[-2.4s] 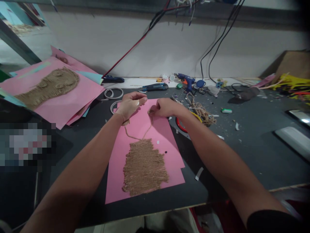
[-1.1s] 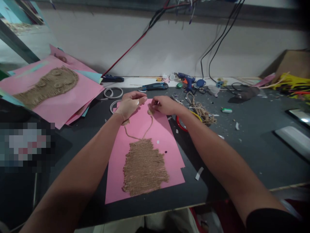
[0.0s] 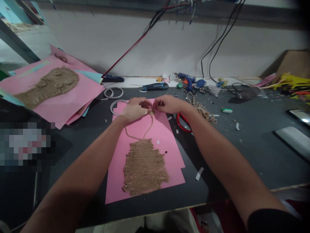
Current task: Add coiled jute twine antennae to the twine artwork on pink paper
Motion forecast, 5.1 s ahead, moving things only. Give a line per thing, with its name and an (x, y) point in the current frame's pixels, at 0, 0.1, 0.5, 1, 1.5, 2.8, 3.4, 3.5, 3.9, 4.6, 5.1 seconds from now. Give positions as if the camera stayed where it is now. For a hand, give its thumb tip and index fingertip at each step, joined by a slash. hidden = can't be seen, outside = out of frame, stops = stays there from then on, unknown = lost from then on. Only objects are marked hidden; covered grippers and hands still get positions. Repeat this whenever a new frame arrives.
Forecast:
white tape roll: (119, 107) (119, 107) (119, 107) (119, 107) (119, 107) (119, 107) (119, 107) (114, 109) (112, 108) stops
left hand: (149, 111)/(152, 107) (149, 111)/(152, 108) (150, 111)/(153, 107) (150, 111)/(153, 107) (152, 109)/(153, 107) (132, 97)/(132, 93) (123, 108)/(125, 106) (122, 110)/(123, 108) (118, 110)/(117, 108) stops
right hand: (159, 109)/(153, 110) (160, 108)/(154, 111) (160, 109)/(154, 110) (162, 111)/(153, 113) (163, 111)/(154, 114) (158, 118)/(153, 116) (155, 130)/(151, 123) (155, 129)/(151, 121) (158, 127)/(155, 121) (155, 140)/(160, 135) (168, 107)/(158, 119)

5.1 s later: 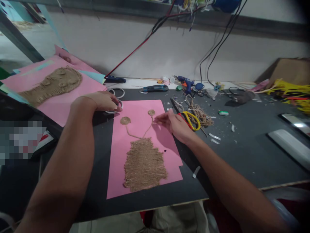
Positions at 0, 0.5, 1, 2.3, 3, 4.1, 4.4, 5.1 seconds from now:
pink paper with jute twine artwork: (142, 148) (142, 148) (142, 148) (142, 148) (142, 148) (143, 147) (150, 137) (146, 135)
white tape roll: (114, 107) (113, 107) (113, 107) (112, 108) (111, 108) (110, 109) (103, 116) (99, 116)
left hand: (120, 111)/(120, 108) (120, 112)/(120, 108) (120, 112)/(119, 108) (121, 112)/(120, 109) (122, 112)/(121, 108) (122, 112)/(120, 109) (117, 112)/(113, 107) (128, 112)/(124, 101)
right hand: (168, 108)/(158, 120) (167, 109)/(160, 116) (163, 115)/(160, 125) (181, 135)/(175, 134) (169, 113)/(172, 115) (161, 123)/(163, 113) (169, 116)/(170, 112) (161, 118)/(159, 113)

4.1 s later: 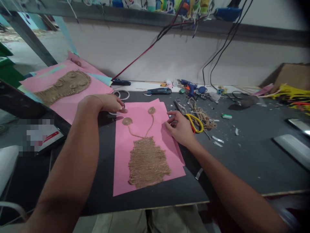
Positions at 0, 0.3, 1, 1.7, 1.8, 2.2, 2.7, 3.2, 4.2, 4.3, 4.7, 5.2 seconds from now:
pink paper with jute twine artwork: (146, 147) (153, 137) (150, 135) stops
loose jute twine: (204, 118) (204, 118) (204, 118) (204, 118) (204, 118) (204, 118) (196, 107) (193, 112) hidden hidden hidden hidden
white tape roll: (117, 109) (110, 115) stops
left hand: (127, 113)/(125, 110) (122, 113)/(119, 108) (133, 112)/(129, 103) (134, 115)/(133, 104) (134, 114)/(132, 104) (134, 114)/(132, 104) (134, 115)/(132, 105) (135, 115)/(133, 104) (164, 125)/(169, 118) (165, 124)/(169, 117) (164, 121)/(169, 117) (161, 119)/(164, 112)
right hand: (164, 124)/(167, 115) (172, 117)/(173, 114) (164, 119)/(162, 114) (197, 114)/(188, 113) (197, 114)/(189, 112) (196, 115)/(188, 114) (189, 115)/(181, 112) (193, 110)/(187, 106) (171, 120)/(161, 108) (172, 119)/(162, 107) (169, 120)/(160, 112) (170, 119)/(161, 112)

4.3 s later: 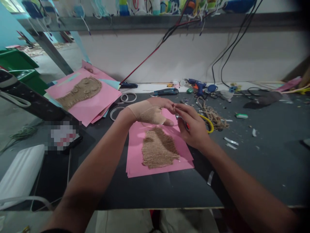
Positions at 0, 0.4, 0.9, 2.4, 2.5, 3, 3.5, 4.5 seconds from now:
loose jute twine: (211, 116) (212, 117) (212, 116) (189, 111) (188, 109) (193, 97) (190, 97) (206, 113)
left hand: (172, 125)/(176, 117) (171, 122)/(176, 118) (168, 120)/(171, 113) (161, 106)/(166, 101) (161, 107)/(167, 101) (146, 83)/(153, 83) (140, 85)/(142, 86) (134, 83)/(132, 84)
right hand: (179, 120)/(169, 109) (176, 121)/(167, 113) (177, 120)/(168, 113) (193, 113)/(194, 108) (190, 113)/(191, 109) (209, 102)/(206, 106) (219, 93)/(202, 104) (224, 103)/(240, 90)

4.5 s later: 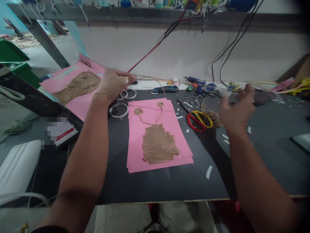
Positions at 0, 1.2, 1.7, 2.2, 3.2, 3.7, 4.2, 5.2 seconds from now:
red and yellow scissors: (197, 118) (197, 118) (196, 119) (196, 119) (195, 118) (193, 121) (193, 125) (195, 124)
loose jute twine: (206, 110) (192, 113) (192, 114) (192, 114) (190, 114) (190, 114) (191, 115) (194, 113)
left hand: (135, 78)/(134, 79) (132, 77)/(131, 78) (135, 81)/(132, 80) (134, 79)/(132, 76) (131, 70)/(124, 65) (130, 72)/(123, 65) (129, 73)/(124, 66) (131, 74)/(127, 67)
right hand: (223, 101)/(239, 88) (207, 113)/(209, 117) (204, 118)/(208, 118) unknown

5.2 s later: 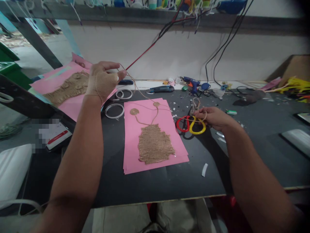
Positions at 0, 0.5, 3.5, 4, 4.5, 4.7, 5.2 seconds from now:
red and yellow scissors: (190, 123) (191, 122) (183, 107) stops
loose jute twine: (189, 113) (189, 113) (168, 120) (167, 116) (168, 115) (169, 115) (186, 119)
left hand: (125, 74)/(121, 67) (125, 74)/(121, 67) (115, 63)/(109, 55) unknown
right hand: (193, 116)/(194, 115) (195, 113)/(196, 114) (185, 116)/(185, 117) (186, 106)/(186, 111) (198, 103)/(200, 102) (202, 103)/(202, 100) (210, 95)/(208, 101)

